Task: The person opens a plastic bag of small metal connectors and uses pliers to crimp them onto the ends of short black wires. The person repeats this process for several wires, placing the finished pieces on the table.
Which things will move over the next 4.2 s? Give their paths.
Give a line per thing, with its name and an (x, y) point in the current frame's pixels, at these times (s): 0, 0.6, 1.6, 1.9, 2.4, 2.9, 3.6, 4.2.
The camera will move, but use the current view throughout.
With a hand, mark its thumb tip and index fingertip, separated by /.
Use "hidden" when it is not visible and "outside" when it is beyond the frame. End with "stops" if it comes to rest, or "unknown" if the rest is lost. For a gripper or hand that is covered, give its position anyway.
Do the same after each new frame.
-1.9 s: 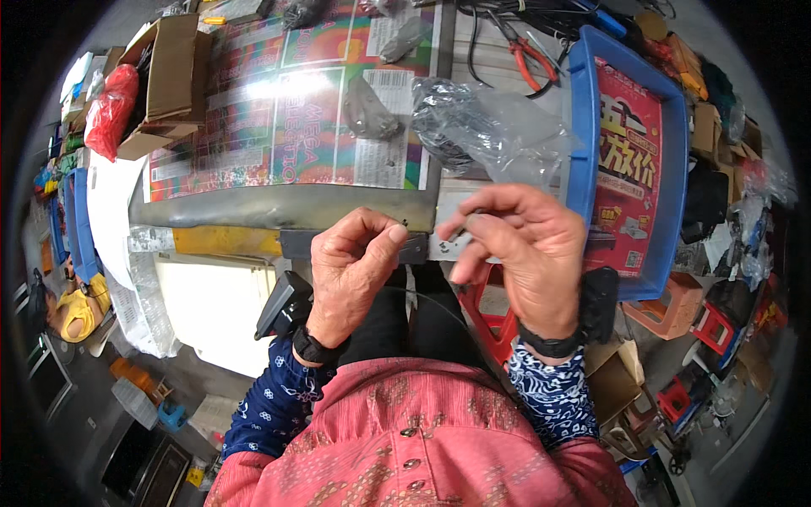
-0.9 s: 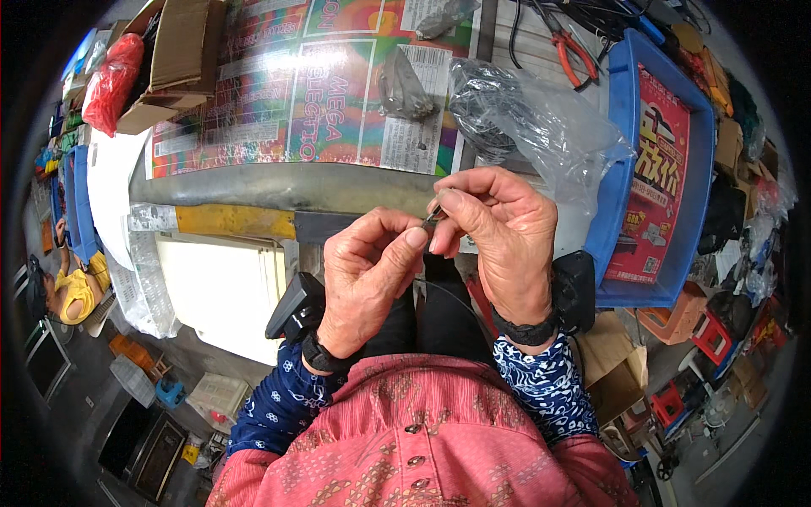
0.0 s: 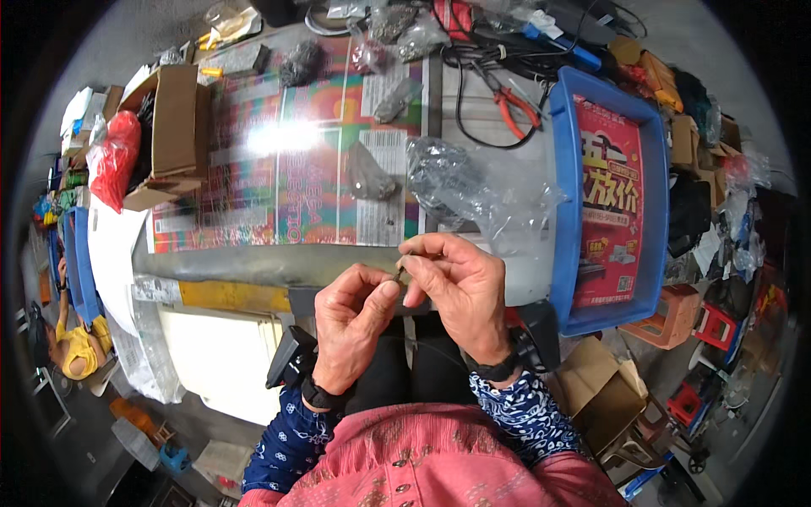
orange-handled needle-nose pliers: (504, 98) (501, 97) (453, 257) (393, 319) (380, 311) (407, 293) (447, 259) (435, 262)
thin black strip: (399, 273) (388, 267) (377, 300) (377, 294) stops
left hand: (394, 285)/(394, 292) (382, 280)/(383, 278) (372, 300)/(374, 294) stops
right hand: (410, 258)/(405, 242) (500, 123)/(515, 96) (449, 285)/(470, 233) (404, 337)/(408, 301) (397, 321)/(383, 289) (412, 314)/(402, 291) (440, 287)/(455, 255) (457, 279)/(453, 247)

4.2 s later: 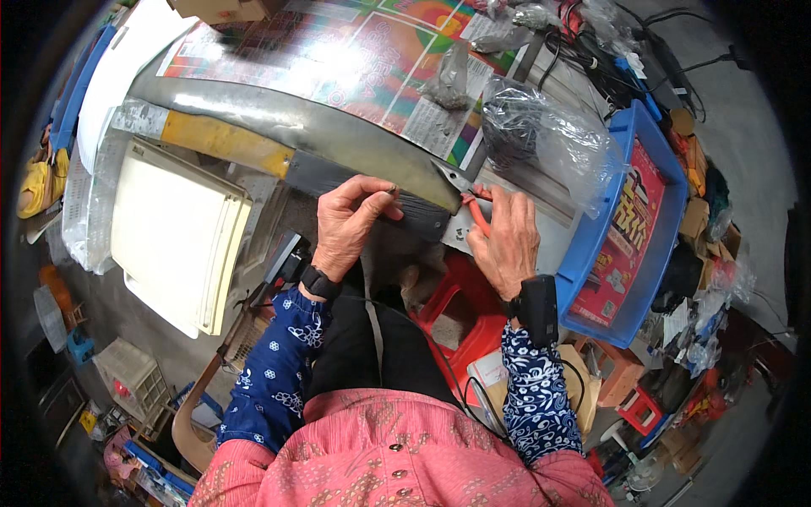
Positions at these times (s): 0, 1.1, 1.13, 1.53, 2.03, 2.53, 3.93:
orange-handled needle-nose pliers: (466, 195) (426, 192) (430, 191) (480, 197) (482, 198) (483, 197) hidden
thin black strip: (395, 193) (400, 190) (400, 189) (381, 187) (375, 207) (371, 205) (376, 180)
left hand: (386, 194)/(392, 191) (393, 191)/(397, 188) (392, 190)/(396, 186) (380, 200)/(385, 195) (372, 213)/(377, 200) (365, 209)/(374, 198) (365, 192)/(372, 180)
right hand: (480, 223)/(492, 187) (436, 231)/(454, 177) (441, 229)/(460, 178) (483, 224)/(500, 188) (485, 225)/(504, 191) (484, 227)/(503, 190) (445, 135)/(449, 135)

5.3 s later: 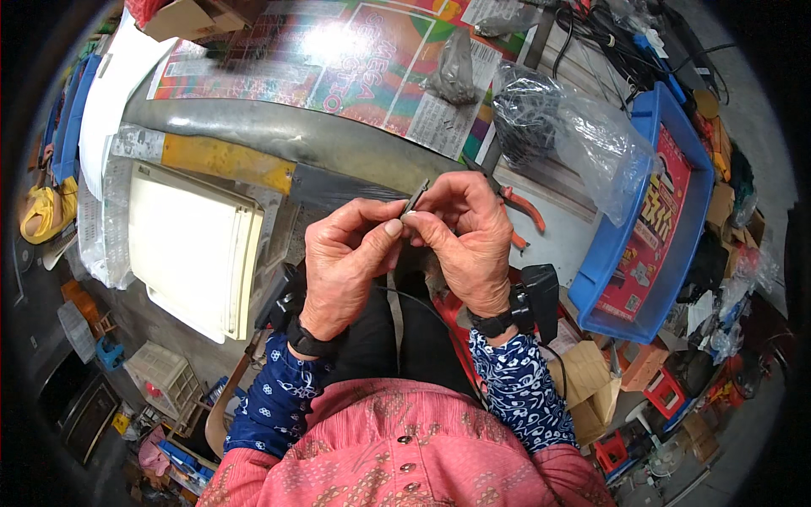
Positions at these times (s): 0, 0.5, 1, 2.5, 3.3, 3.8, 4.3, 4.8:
thin black strip: (411, 205) (420, 205) (427, 203) (442, 195) (440, 197) (438, 200) (438, 205) (440, 207)
left hand: (396, 223)/(405, 207) (392, 221)/(403, 209) (403, 226)/(410, 210) (429, 222)/(431, 202) (423, 223)/(425, 202) (422, 223)/(425, 202) (421, 236)/(425, 214) (424, 234)/(427, 212)
right hand: (410, 214)/(426, 193) (420, 220)/(448, 188) (440, 220)/(438, 200) (436, 210)/(453, 198) (433, 210)/(451, 200) (429, 216)/(447, 203) (426, 224)/(439, 220) (435, 220)/(444, 214)

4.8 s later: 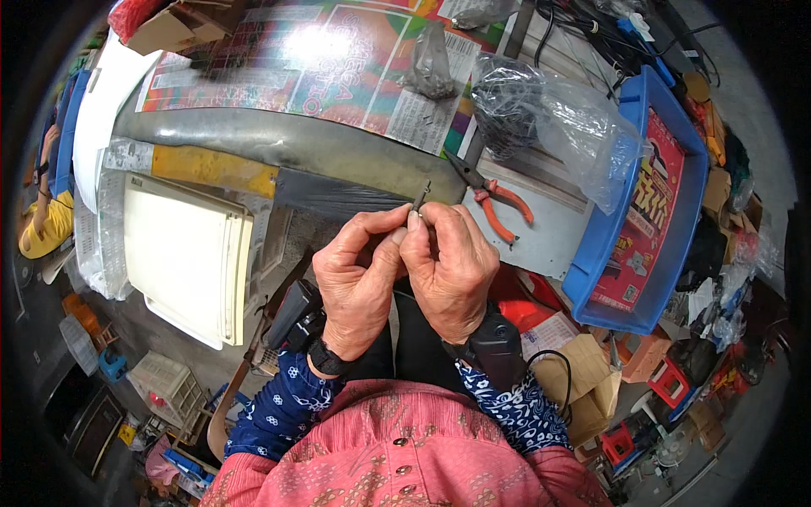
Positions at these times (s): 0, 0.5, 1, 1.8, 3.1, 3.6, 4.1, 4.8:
thin black strip: (418, 203) (420, 204) (427, 193) (426, 196) (436, 201) (436, 190) (440, 208) (431, 202)
left hand: (403, 232)/(406, 209) (407, 236)/(408, 212) (404, 227)/(412, 205) (412, 211)/(419, 195) (408, 214)/(420, 206) (411, 222)/(418, 203) (422, 229)/(428, 216) (415, 225)/(420, 207)
right hand: (414, 217)/(423, 210) (417, 217)/(418, 217) (423, 202)/(425, 187) (437, 206)/(438, 194) (438, 212)/(454, 178) (440, 221)/(442, 203) (439, 221)/(452, 201) (433, 219)/(448, 206)

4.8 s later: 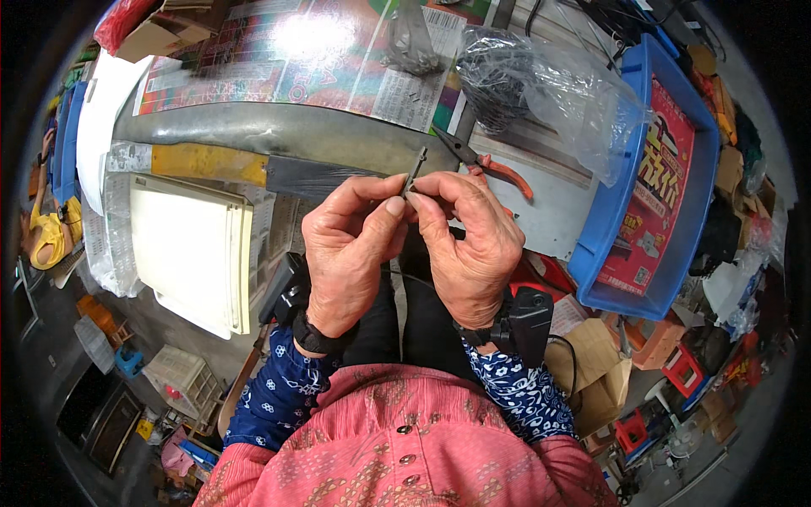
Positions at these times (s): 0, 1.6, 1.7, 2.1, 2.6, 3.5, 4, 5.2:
thin black strip: (412, 179) (426, 173) (425, 174) (428, 170) (426, 169) (430, 160) stops
left hand: (397, 203)/(402, 184) (410, 205)/(412, 188) (409, 205)/(411, 188) (407, 202)/(408, 183) (413, 201)/(414, 187) (416, 193)/(418, 180) (416, 196)/(419, 184) (411, 195)/(412, 184)
right hand: (416, 196)/(428, 182) (411, 187)/(433, 178) (410, 189)/(431, 180) (412, 183)/(432, 184) (409, 185)/(435, 182) (413, 172)/(440, 176) (419, 171)/(436, 180) (409, 172)/(432, 178)

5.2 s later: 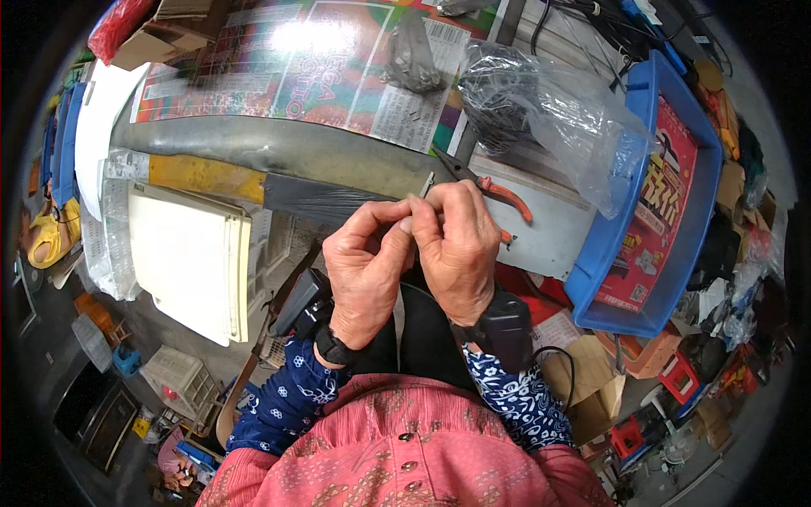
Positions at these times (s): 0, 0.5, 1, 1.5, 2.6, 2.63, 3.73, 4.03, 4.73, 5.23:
orange-handled needle-nose pliers: (482, 185) (482, 185) (482, 185) (482, 185) (482, 185) (471, 175) (495, 191) (433, 238) (402, 262) (411, 268)
thin black strip: (426, 188) (418, 181) (406, 201) (335, 201) (326, 189) (321, 193) (325, 249) (305, 249) (306, 277) (311, 290)
left hand: (409, 221)/(410, 210) (404, 212)/(407, 201) (392, 228)/(394, 214) (317, 220)/(324, 205) (321, 205)/(323, 193) (317, 210)/(320, 197) (315, 243)/(325, 224) (299, 245)/(305, 231) (292, 259)/(305, 254) (303, 270)/(309, 263)
right hand: (407, 198)/(431, 205) (406, 194)/(425, 199) (414, 197)/(438, 206) (419, 216)/(436, 221) (455, 191)/(464, 193) (463, 194)/(475, 185) (482, 217)/(505, 191) (418, 275)/(426, 254) (415, 295)/(412, 276) (423, 294)/(434, 285)

